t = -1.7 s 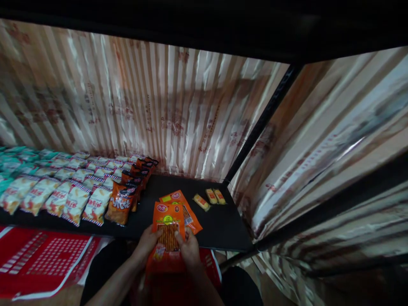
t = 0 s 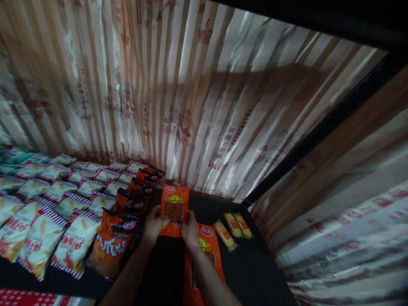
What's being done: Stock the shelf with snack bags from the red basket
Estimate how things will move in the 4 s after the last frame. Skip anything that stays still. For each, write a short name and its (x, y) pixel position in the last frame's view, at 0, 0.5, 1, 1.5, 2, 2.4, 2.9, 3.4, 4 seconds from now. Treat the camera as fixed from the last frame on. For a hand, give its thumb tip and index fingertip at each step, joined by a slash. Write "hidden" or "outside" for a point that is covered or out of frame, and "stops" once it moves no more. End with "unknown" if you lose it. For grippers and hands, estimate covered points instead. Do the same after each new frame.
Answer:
orange spicy strip snack packet: (173, 210) (170, 201) (172, 196) (172, 195) (171, 195) (171, 194) (171, 194) (171, 195) (172, 198)
left hand: (163, 215)/(162, 207) (165, 214)/(168, 208) (167, 214)/(169, 206) (166, 215)/(167, 205) (166, 215)/(168, 204) (166, 216)/(168, 204) (165, 216)/(169, 204) (166, 216)/(170, 206) (199, 270)/(205, 256)
right hand: (184, 216)/(183, 213) (181, 206)/(180, 203) (181, 203)/(180, 200) (181, 203)/(186, 193) (177, 207)/(180, 198) (177, 207)/(180, 198) (176, 207)/(178, 198) (178, 211)/(179, 200) (206, 251)/(206, 235)

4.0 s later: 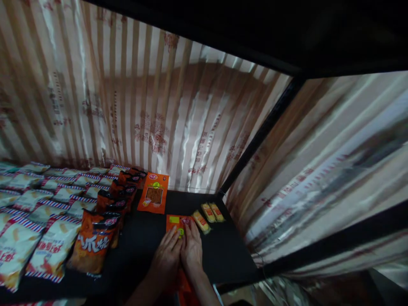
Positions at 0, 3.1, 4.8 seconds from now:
orange spicy strip snack packet: (180, 247) outside outside
left hand: (178, 251)/(183, 239) outside/(170, 299) outside
right hand: (185, 236)/(185, 223) outside outside

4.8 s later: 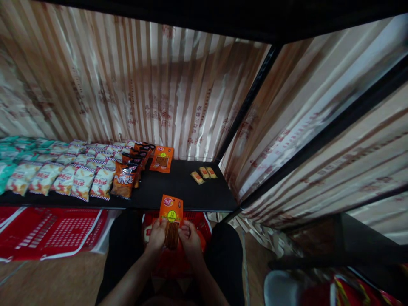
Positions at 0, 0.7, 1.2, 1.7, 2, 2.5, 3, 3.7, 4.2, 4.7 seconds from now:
orange spicy strip snack packet: (171, 228) (171, 221) (171, 208) (172, 195) (172, 188) (171, 176) (165, 171) (162, 166) stops
left hand: (166, 216)/(167, 220) (167, 213)/(169, 212) (165, 211)/(166, 208) (163, 197)/(166, 193) (163, 189)/(166, 186) (162, 175)/(165, 173) (156, 169)/(156, 166) stops
right hand: (179, 229)/(182, 224) (178, 223)/(179, 223) (179, 208)/(180, 211) (177, 199)/(178, 198) (178, 190)/(177, 188) (177, 176)/(176, 175) (171, 172)/(170, 171) (169, 168)/(168, 167) stops

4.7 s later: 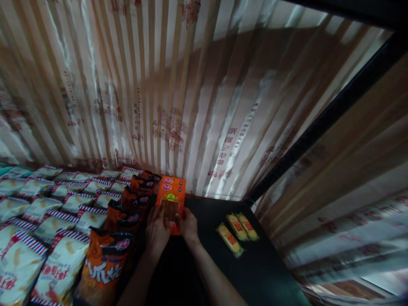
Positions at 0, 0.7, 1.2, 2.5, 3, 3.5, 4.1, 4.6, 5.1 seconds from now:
left hand: (163, 218)/(163, 210) (171, 221)/(171, 210) stops
right hand: (179, 215)/(177, 211) (179, 215)/(178, 210) (180, 214)/(179, 209) (181, 212)/(181, 209) (184, 205)/(185, 197) (184, 200)/(182, 194) stops

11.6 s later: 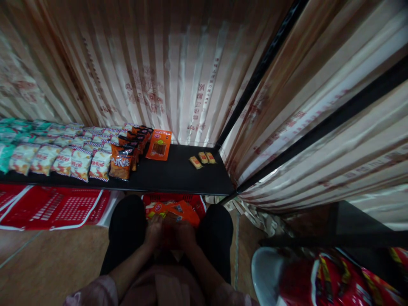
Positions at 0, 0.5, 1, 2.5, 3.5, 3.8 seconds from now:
orange spicy strip snack packet: (167, 218) (165, 222) (164, 230) (166, 225) (170, 214) (170, 212)
left hand: (161, 224)/(163, 222) (161, 219)/(162, 213) (158, 222)/(160, 215) (155, 221)/(158, 217) (161, 209)/(165, 203) (166, 208)/(166, 201)
right hand: (176, 229)/(172, 228) (170, 227)/(166, 223) (164, 234)/(158, 228) (172, 222)/(170, 224) (175, 212)/(170, 213) (172, 211)/(168, 213)

